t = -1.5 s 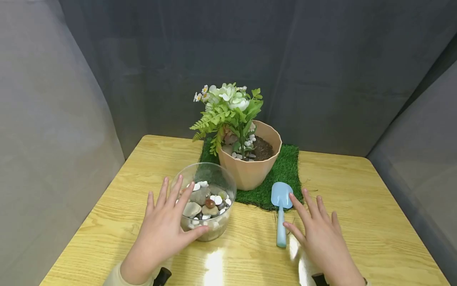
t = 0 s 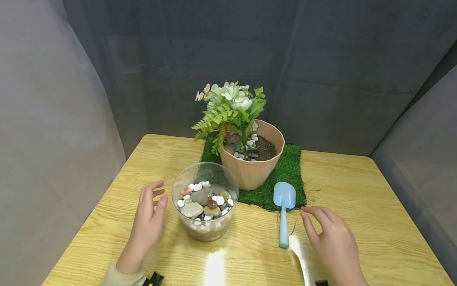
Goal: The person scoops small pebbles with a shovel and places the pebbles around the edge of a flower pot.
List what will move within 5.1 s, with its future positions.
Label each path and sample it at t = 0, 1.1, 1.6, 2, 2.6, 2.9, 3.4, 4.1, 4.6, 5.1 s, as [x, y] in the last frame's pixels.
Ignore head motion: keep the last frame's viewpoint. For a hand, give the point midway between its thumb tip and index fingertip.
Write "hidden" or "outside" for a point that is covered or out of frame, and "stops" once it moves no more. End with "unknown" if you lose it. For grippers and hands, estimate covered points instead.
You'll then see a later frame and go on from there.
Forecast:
clear plastic container of pebbles: [206, 202] [206, 202] [206, 202] [206, 202] [206, 202] [206, 202] [206, 203] [234, 213] [241, 216] [242, 216]
left hand: [173, 186] [188, 179] [191, 177] [190, 178] [191, 177] [191, 177] [193, 178] [218, 184] [226, 186] [228, 186]
right hand: [307, 211] [302, 215] [302, 216] [302, 217] [300, 217] [299, 217] [299, 216] [303, 218] stops

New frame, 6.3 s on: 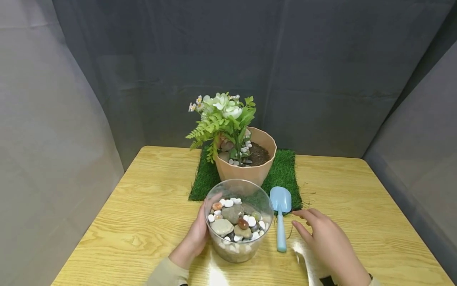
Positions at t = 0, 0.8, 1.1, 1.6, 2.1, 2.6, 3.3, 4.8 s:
light blue shovel: [280, 212] [280, 212] [280, 212] [280, 212] [284, 209] [291, 207] [299, 194] [264, 200]
right hand: [297, 217] [290, 225] [287, 230] [285, 233] [297, 221] [308, 212] [328, 203] [281, 198]

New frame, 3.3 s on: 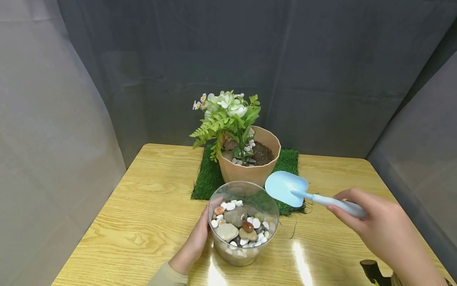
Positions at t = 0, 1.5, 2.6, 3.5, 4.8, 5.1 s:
light blue shovel: [306, 195] [270, 201] [266, 211] [261, 212] [265, 205] [265, 207]
large gray-brown stone: [235, 216] [235, 216] [232, 216] [229, 214] [225, 212] [225, 212]
right hand: [335, 205] [286, 199] [286, 206] [279, 210] [284, 205] [283, 208]

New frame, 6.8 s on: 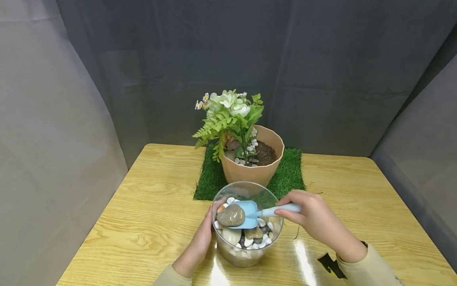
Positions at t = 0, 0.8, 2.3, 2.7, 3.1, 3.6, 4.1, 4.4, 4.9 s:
light blue shovel: [258, 214] [258, 212] [259, 207] [278, 183] [286, 156] [283, 152] [282, 150] stops
large gray-brown stone: [231, 215] [230, 211] [233, 202] [252, 173] [265, 145] stops
right hand: [281, 210] [285, 207] [287, 205] [307, 183] [310, 158] [303, 153] [299, 151] [296, 150] [295, 150]

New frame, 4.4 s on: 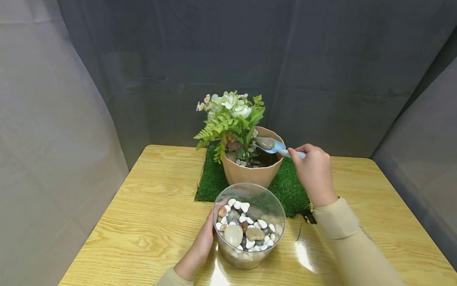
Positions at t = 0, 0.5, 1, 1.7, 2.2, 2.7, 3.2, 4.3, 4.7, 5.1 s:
light blue shovel: [281, 151] [280, 152] [277, 153] [276, 155] [276, 154] [282, 151] [291, 156] [282, 202] [277, 206] [272, 207]
right hand: [297, 151] [296, 152] [296, 149] [297, 150] [299, 148] [307, 148] [316, 156] [298, 207] [293, 208] [287, 209]

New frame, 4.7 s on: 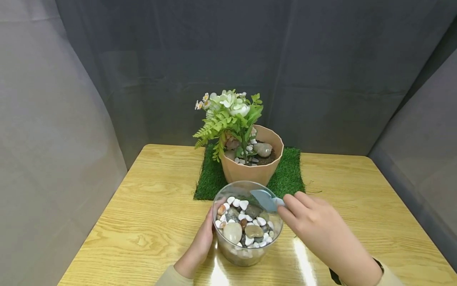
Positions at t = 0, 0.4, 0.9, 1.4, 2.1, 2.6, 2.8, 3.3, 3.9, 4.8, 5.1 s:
light blue shovel: [276, 203] [271, 204] [271, 204] [271, 204] [269, 206] [264, 208] [264, 208] [259, 212] [260, 208] [263, 204] [263, 204]
dark gray stone: [253, 211] [253, 211] [251, 210] [247, 211] [238, 212] [234, 212] [234, 212] [232, 214] [232, 208] [235, 201] [235, 200]
right hand: [292, 205] [286, 205] [280, 205] [281, 205] [287, 206] [283, 206] [283, 206] [279, 208] [282, 202] [288, 201] [289, 201]

